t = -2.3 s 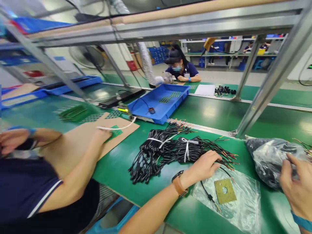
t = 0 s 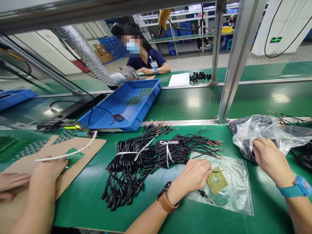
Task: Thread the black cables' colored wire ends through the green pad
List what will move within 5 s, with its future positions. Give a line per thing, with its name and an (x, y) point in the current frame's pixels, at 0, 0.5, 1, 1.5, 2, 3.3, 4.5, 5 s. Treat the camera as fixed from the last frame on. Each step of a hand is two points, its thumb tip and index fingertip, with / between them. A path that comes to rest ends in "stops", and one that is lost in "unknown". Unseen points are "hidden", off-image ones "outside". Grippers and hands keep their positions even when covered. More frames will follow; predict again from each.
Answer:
black cable with colored wire ends: (213, 172) (213, 171) (214, 169) (214, 165) (216, 168) (209, 163) hidden (213, 166)
small black strain relief grommet: hidden (232, 165) (219, 168) (227, 156) (219, 163) (218, 163) hidden (214, 166)
left hand: (209, 172)/(206, 174) (209, 169)/(207, 174) (212, 169)/(206, 172) (213, 172)/(216, 166) (216, 172)/(215, 174) (209, 167)/(209, 165) (218, 167)/(213, 169) (211, 166)/(211, 172)
right hand: (253, 146)/(252, 150) (235, 162)/(233, 167) (223, 168)/(223, 176) (229, 156)/(228, 155) (221, 163)/(218, 161) (220, 167)/(218, 162) unknown

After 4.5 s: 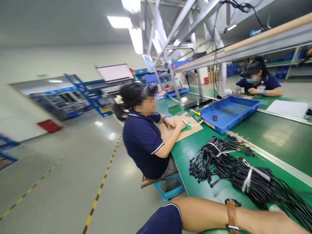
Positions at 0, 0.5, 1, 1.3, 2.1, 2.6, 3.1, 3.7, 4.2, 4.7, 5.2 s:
black cable with colored wire ends: hidden outside outside outside outside outside outside (245, 225) outside stops
small black strain relief grommet: hidden outside outside outside outside outside outside (244, 229) (246, 233) outside outside
left hand: outside outside outside outside outside outside outside outside (299, 232)/outside outside outside

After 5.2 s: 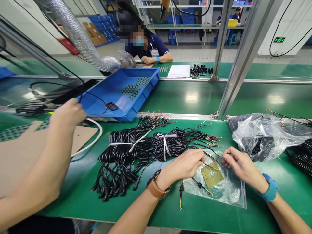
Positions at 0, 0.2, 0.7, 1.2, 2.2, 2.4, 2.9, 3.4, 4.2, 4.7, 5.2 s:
black cable with colored wire ends: (206, 164) (205, 167) (206, 166) (204, 166) (210, 163) (210, 162) (211, 162) (212, 159) (210, 160) stops
small black strain relief grommet: (224, 158) (219, 160) (212, 172) (211, 172) (219, 158) (217, 160) (216, 162) (215, 160) (212, 160) stops
left hand: (201, 162)/(203, 165) (200, 162)/(201, 166) (197, 163)/(198, 167) (199, 163)/(198, 167) (213, 167)/(214, 169) (213, 164)/(213, 168) (211, 165)/(212, 165) (207, 159)/(208, 162) (206, 158)/(207, 163) (206, 159)/(206, 166) (205, 158)/(207, 163)
right hand: (223, 155)/(224, 162) (221, 159)/(220, 163) (215, 174)/(215, 174) (216, 171)/(214, 174) (220, 160)/(216, 157) (219, 163)/(213, 159) (217, 164)/(211, 160) (217, 162)/(213, 159) (213, 163)/(212, 163) (213, 164)/(209, 165) (214, 163)/(214, 165)

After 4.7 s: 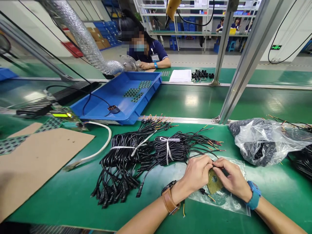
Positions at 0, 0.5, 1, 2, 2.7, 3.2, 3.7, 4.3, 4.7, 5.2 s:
black cable with colored wire ends: (212, 164) (212, 164) (211, 166) (210, 166) (210, 165) (210, 165) (198, 173) (187, 197) stops
black cable with colored wire ends: hidden hidden hidden hidden hidden hidden hidden (212, 163) (213, 162) (212, 171)
small black strain relief grommet: (214, 165) (214, 165) (213, 166) (212, 167) (212, 166) (212, 166) (203, 175) hidden hidden hidden
left hand: (208, 164)/(209, 171) (208, 163)/(209, 168) (207, 164)/(209, 170) (207, 164)/(209, 170) (208, 164)/(209, 170) (209, 165)/(209, 169) (199, 173)/(201, 177) (208, 162)/(210, 162) (209, 162)/(212, 164) (209, 168)/(213, 170)

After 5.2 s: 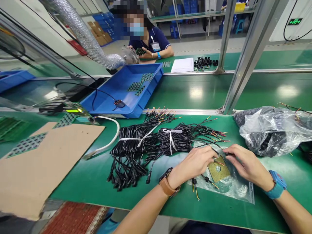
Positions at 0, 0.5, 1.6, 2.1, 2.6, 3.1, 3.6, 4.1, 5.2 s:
black cable with colored wire ends: (215, 161) (217, 161) (217, 159) (222, 158) (219, 157) (218, 158) (218, 157) (216, 154) (213, 154)
small black strain relief grommet: (226, 155) (224, 161) (224, 158) (227, 150) (224, 157) (222, 157) (222, 156) (221, 155) (216, 155)
left hand: (212, 158)/(217, 160) (210, 158)/(213, 162) (213, 161)/(214, 161) (221, 161)/(222, 160) (218, 159)/(218, 161) (217, 159)/(217, 163) (217, 160)/(218, 158) (212, 153)/(213, 155) (211, 154)/(213, 158)
right hand: (229, 157)/(222, 153) (224, 165)/(219, 164) (228, 162)/(223, 160) (227, 153)/(224, 149) (224, 159)/(221, 156) (225, 160)/(220, 157) (223, 158)/(220, 155) (222, 158)/(219, 155) (217, 158)/(215, 159)

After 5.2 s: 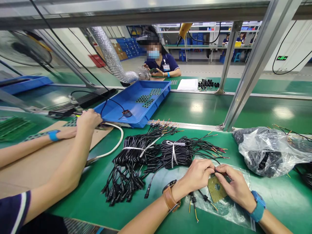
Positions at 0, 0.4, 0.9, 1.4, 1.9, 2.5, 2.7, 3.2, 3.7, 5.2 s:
black cable with colored wire ends: (214, 170) (215, 170) (213, 171) (212, 169) (212, 169) (198, 182) (202, 197) stops
black cable with colored wire ends: hidden hidden hidden hidden hidden hidden (219, 163) (217, 177) (214, 177) (217, 174)
small black strain relief grommet: (216, 172) (217, 171) (215, 172) (215, 170) (215, 171) (194, 191) hidden hidden hidden hidden
small black strain relief grommet: hidden hidden hidden hidden hidden hidden hidden hidden (255, 160) (230, 164)
left hand: (211, 169)/(213, 175) (212, 169)/(214, 171) (209, 169)/(211, 174) (209, 167)/(211, 172) (209, 168)/(211, 173) (206, 174)/(209, 178) (215, 170)/(220, 170) (214, 176)/(214, 179) (208, 174)/(209, 181) (213, 175)/(215, 173)
right hand: (217, 174)/(215, 176) (217, 174)/(215, 172) (216, 174)/(214, 175) (216, 174)/(215, 174) (215, 174)/(213, 173) (263, 156)/(262, 159) (259, 157)/(258, 159) (259, 155)/(259, 160) (254, 162)/(254, 159) (231, 168)/(229, 166)

